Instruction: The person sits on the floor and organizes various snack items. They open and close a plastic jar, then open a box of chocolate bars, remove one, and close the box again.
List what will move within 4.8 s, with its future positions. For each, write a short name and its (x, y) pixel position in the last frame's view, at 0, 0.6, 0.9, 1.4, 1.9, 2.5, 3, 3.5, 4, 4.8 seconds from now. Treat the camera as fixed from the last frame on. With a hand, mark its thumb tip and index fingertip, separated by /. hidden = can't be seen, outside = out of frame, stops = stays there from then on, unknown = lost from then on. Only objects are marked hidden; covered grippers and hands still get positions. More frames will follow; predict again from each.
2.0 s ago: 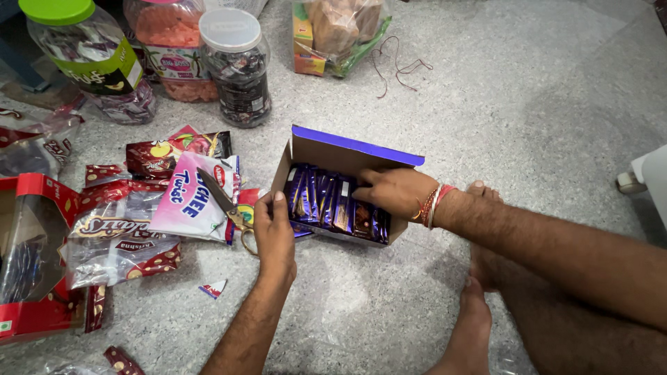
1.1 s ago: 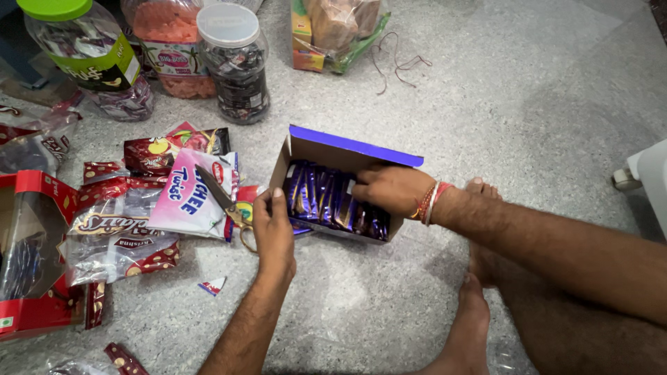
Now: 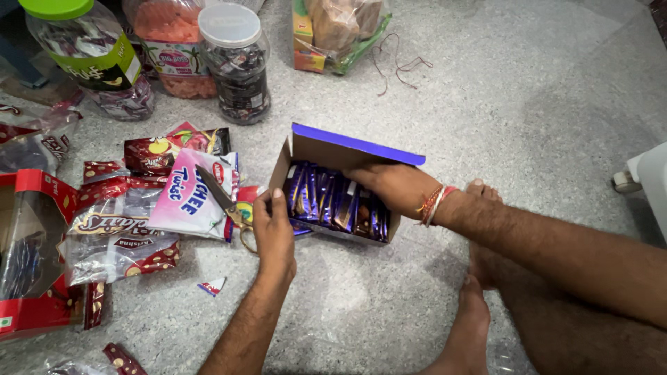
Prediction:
purple wrapped chocolate bar: (364, 215) (364, 215) (364, 215) (365, 212) (368, 198) (368, 195) (362, 205) stops
left hand: (275, 193)/(278, 191) (276, 193)/(279, 191) (275, 193)/(279, 191) (275, 193)/(280, 192) (275, 193)/(281, 192) (275, 193)/(280, 193) (276, 193)/(281, 193) (275, 193)/(280, 192) (275, 194)/(279, 191) (293, 205)/(281, 185)
right hand: (377, 189)/(349, 174) (370, 196)/(358, 176) (368, 196)/(366, 178) (371, 198)/(363, 189) (370, 181)/(361, 172) (378, 172)/(365, 169) (374, 179)/(368, 162) (387, 178)/(382, 150) (408, 183)/(406, 136) (397, 189)/(407, 137)

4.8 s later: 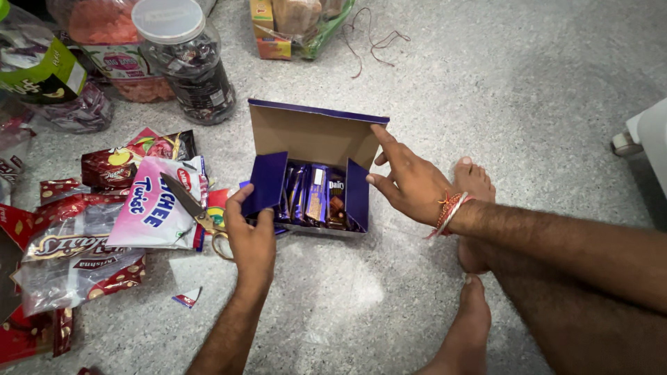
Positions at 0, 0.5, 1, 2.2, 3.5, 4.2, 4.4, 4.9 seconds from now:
left hand: (266, 208)/(251, 188) (270, 209)/(265, 189) stops
right hand: (372, 181)/(378, 124) (367, 157)/(377, 119) (357, 174)/(358, 149) (365, 210)/(352, 179) (374, 180)/(351, 166) (375, 186)/(348, 175) stops

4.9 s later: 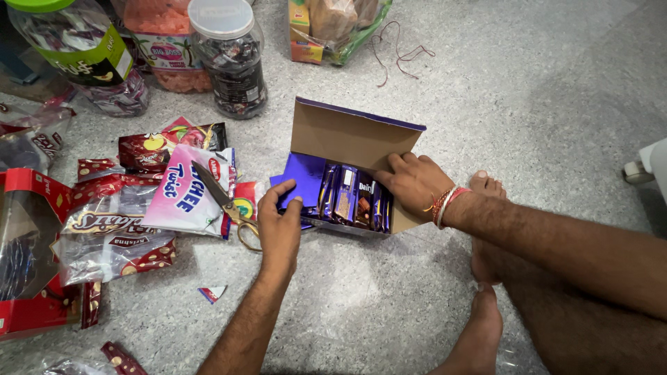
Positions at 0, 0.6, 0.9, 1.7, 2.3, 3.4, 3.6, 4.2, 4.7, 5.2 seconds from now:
purple Dairy Ville chocolate box: (348, 172) (349, 173) (347, 174) (343, 174) (338, 171) (350, 172) (346, 171) (339, 186) (330, 191) (328, 190)
left hand: (297, 199)/(293, 184) (297, 199)/(293, 184) (302, 200)/(293, 183) (381, 222)/(367, 188) (381, 177)/(371, 173) (321, 191)/(310, 169) (315, 190)/(295, 161) (306, 202)/(285, 173) (279, 188)/(277, 179) (262, 186)/(272, 181)
right hand: (396, 188)/(374, 172) (397, 183)/(388, 172) (396, 183)/(386, 172) (407, 186)/(391, 150) (410, 185)/(392, 146) (401, 185)/(391, 137) (395, 203)/(382, 150) (418, 153)/(410, 151) (383, 236)/(380, 201) (379, 233)/(371, 196)

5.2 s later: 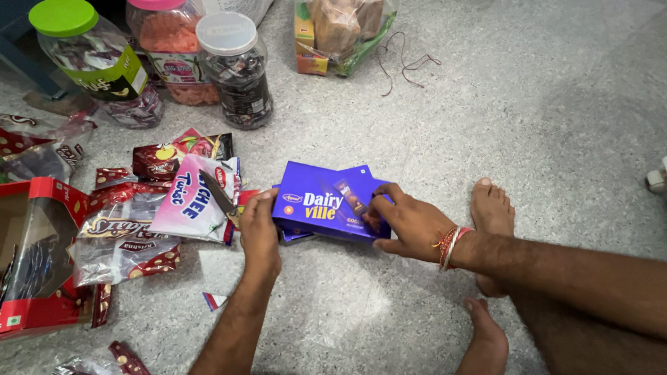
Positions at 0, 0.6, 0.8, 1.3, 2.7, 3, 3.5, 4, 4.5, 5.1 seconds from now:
purple Dairy Ville chocolate box: (330, 202) (333, 188) (333, 188) (332, 188) (331, 187) (331, 186) (341, 191) (364, 228) (323, 194) (287, 185)
left hand: (268, 197)/(278, 192) (295, 203)/(282, 189) (297, 205)/(280, 189) (305, 209)/(279, 188) (296, 213)/(292, 193) (290, 204)/(290, 199) (295, 211)/(286, 202) (318, 231)/(305, 238) (290, 208)/(283, 206) (259, 199)/(263, 202)
right hand: (380, 244)/(372, 209) (383, 210)/(376, 186) (380, 211)/(375, 188) (380, 210)/(378, 188) (380, 212)/(377, 188) (379, 213)/(374, 190) (382, 196)/(401, 179) (393, 192)/(407, 229) (380, 173)/(375, 187) (371, 192)/(388, 185)

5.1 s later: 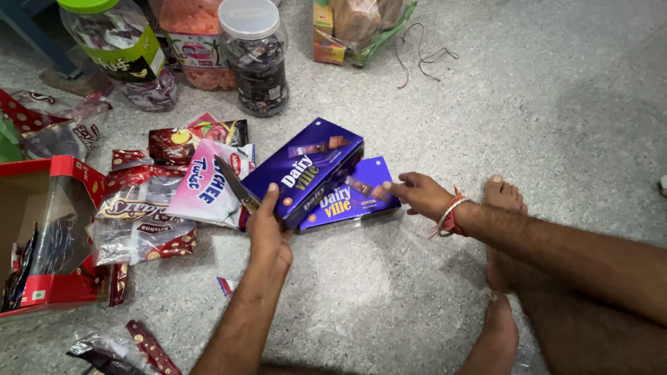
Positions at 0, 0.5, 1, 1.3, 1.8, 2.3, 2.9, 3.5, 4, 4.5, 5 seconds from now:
purple Dairy Ville chocolate box: (304, 173) (330, 184) (317, 175) (304, 175) (348, 200) (359, 213) stops
purple Dairy Ville chocolate box: (349, 196) (359, 209) (373, 187) (429, 129) (388, 156) (359, 176) (355, 177) (355, 178) (355, 179) stops
left hand: (273, 187)/(276, 190) (288, 194)/(285, 191) (282, 190)/(293, 189) (280, 184)/(272, 177) (310, 200)/(309, 195) (299, 196)/(304, 184) (325, 199)/(305, 176) (316, 202)/(308, 177) (324, 208)/(311, 177) (341, 210)/(324, 179) (345, 213)/(332, 186)
right hand: (385, 184)/(400, 179) (384, 197)/(386, 203) (411, 151)/(411, 165) (473, 105)/(485, 106) (445, 134)/(432, 154) (408, 168)/(409, 168) (388, 203)/(388, 184) (386, 206)/(384, 190) (384, 206)/(380, 185) (383, 204)/(379, 185) (383, 207)/(376, 181)

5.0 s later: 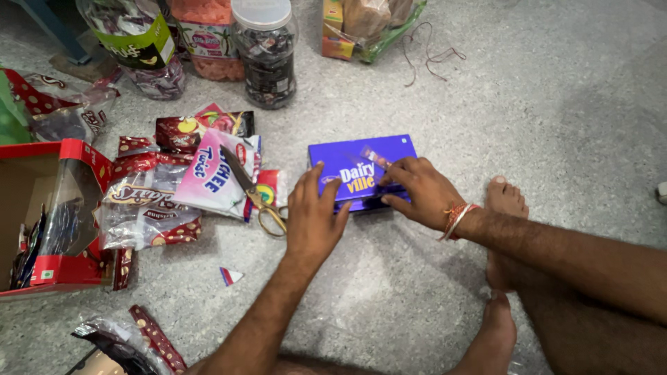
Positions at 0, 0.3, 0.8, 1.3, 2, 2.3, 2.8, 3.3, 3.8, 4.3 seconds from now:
left hand: (348, 208)/(337, 179) (352, 206)/(339, 178) (358, 205)/(345, 176) (360, 215)/(350, 187) (357, 205)/(352, 179) (353, 204)/(341, 173) (350, 206)/(340, 174) (351, 206)/(338, 177) (354, 209)/(340, 181) (354, 211)/(342, 183)

